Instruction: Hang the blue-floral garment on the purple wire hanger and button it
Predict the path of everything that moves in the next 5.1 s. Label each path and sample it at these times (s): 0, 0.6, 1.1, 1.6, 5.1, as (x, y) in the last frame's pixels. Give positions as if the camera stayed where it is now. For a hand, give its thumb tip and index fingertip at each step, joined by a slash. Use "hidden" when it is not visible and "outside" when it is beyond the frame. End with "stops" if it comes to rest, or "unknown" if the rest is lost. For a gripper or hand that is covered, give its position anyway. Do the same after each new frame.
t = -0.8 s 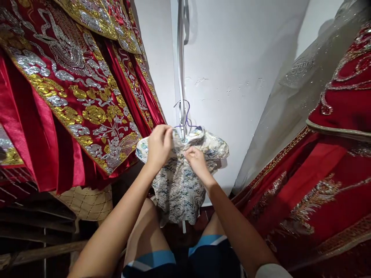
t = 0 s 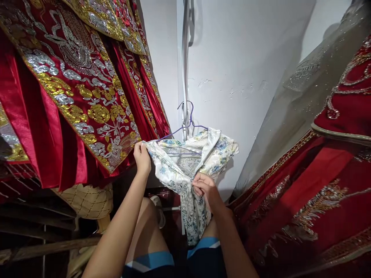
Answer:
blue-floral garment: (191, 174) (194, 197) (183, 215) (182, 193) (179, 179)
left hand: (144, 142)/(145, 145) (168, 170)/(168, 170) (179, 181)/(180, 178) (156, 196)/(151, 204) unknown
right hand: (193, 181)/(196, 185) (208, 192)/(214, 199) (185, 187)/(183, 189) unknown

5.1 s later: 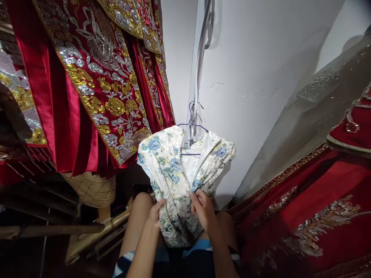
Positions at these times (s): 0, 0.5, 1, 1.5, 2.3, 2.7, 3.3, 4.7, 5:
blue-floral garment: (183, 179) (174, 177) (189, 171) (186, 179) (183, 165) (201, 166) (193, 203) (178, 181) (184, 178)
right hand: (191, 194)/(194, 205) (193, 195)/(195, 207) (185, 173)/(185, 179) (194, 143)/(193, 149) (196, 172)/(199, 182) (192, 185)/(194, 195) (200, 179)/(190, 185) (198, 159)/(198, 161) (210, 158)/(219, 137)

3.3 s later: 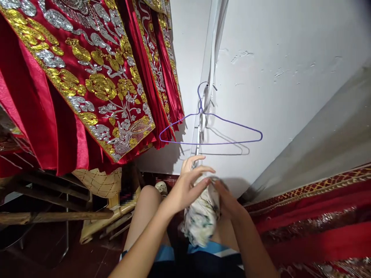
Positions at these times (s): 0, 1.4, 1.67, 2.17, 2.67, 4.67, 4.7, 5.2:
blue-floral garment: (203, 212) (184, 180) (192, 178) (212, 172) (198, 178) (193, 183) (193, 184) (189, 181)
purple wire hanger: (208, 127) (207, 133) (205, 127) (202, 121) (198, 118) (207, 132) stops
left hand: (211, 181)/(216, 176) (161, 130)/(168, 127) (162, 130)/(171, 124) (168, 121)/(163, 117) (163, 121)/(165, 122) (189, 208)/(187, 188) (190, 209)/(187, 189) (175, 199)/(167, 188)
right hand: (212, 183)/(199, 187) (211, 156)/(209, 158) (226, 156)/(239, 128) (249, 135)/(242, 143) (254, 154)/(230, 146) (210, 200)/(207, 210) (205, 199)/(205, 210) (203, 196)/(204, 210)

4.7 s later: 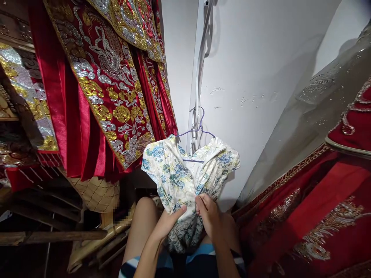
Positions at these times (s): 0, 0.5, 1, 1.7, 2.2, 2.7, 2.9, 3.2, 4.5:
blue-floral garment: (188, 185) (185, 183) (196, 173) (193, 179) (195, 174) (200, 210) (194, 211) (193, 200) (206, 184)
purple wire hanger: (196, 141) (196, 141) (196, 141) (196, 141) (196, 141) (196, 141) (196, 141) (196, 141) (209, 138)
left hand: (187, 205)/(183, 192) (174, 200)/(166, 193) (193, 195)/(195, 201) (200, 142)/(201, 143) unknown
right hand: (199, 197)/(200, 207) (197, 193)/(198, 205) (196, 171)/(196, 180) (201, 146)/(201, 154) (199, 179)/(199, 187) (201, 195)/(201, 189) (196, 183)/(194, 184) (203, 155)/(199, 148) (243, 151)/(248, 139)

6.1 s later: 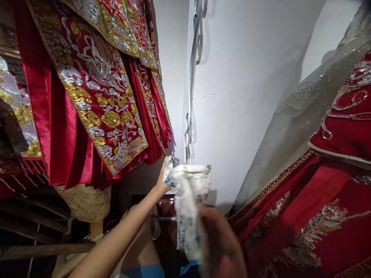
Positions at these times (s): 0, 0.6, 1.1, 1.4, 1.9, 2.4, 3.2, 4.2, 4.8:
blue-floral garment: (188, 197) (183, 191) (180, 188) (178, 188) (183, 180) (186, 184) (183, 181) (194, 212) (176, 214)
right hand: (227, 251)/(199, 210) (206, 210)/(193, 210) (189, 204)/(189, 217) (187, 207)/(189, 221) (186, 201)/(186, 207) (191, 147)/(190, 150) (185, 186)/(186, 191) (188, 205)/(187, 201) (182, 181)/(180, 180)

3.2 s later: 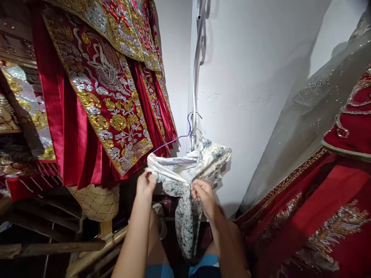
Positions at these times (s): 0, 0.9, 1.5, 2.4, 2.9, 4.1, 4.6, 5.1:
blue-floral garment: (190, 181) (203, 213) (185, 215) (190, 194) (200, 192) (192, 189) (150, 235) (191, 195)
purple wire hanger: (185, 147) (185, 147) (185, 147) (206, 148) (197, 145) (190, 141) (144, 174) (205, 146)
right hand: (193, 186)/(193, 192) (196, 206)/(194, 202) (190, 182)/(188, 181) (210, 170)/(210, 173) (229, 157)/(227, 152) (240, 150)/(228, 150) (198, 179)/(192, 171) (238, 161)/(232, 164)

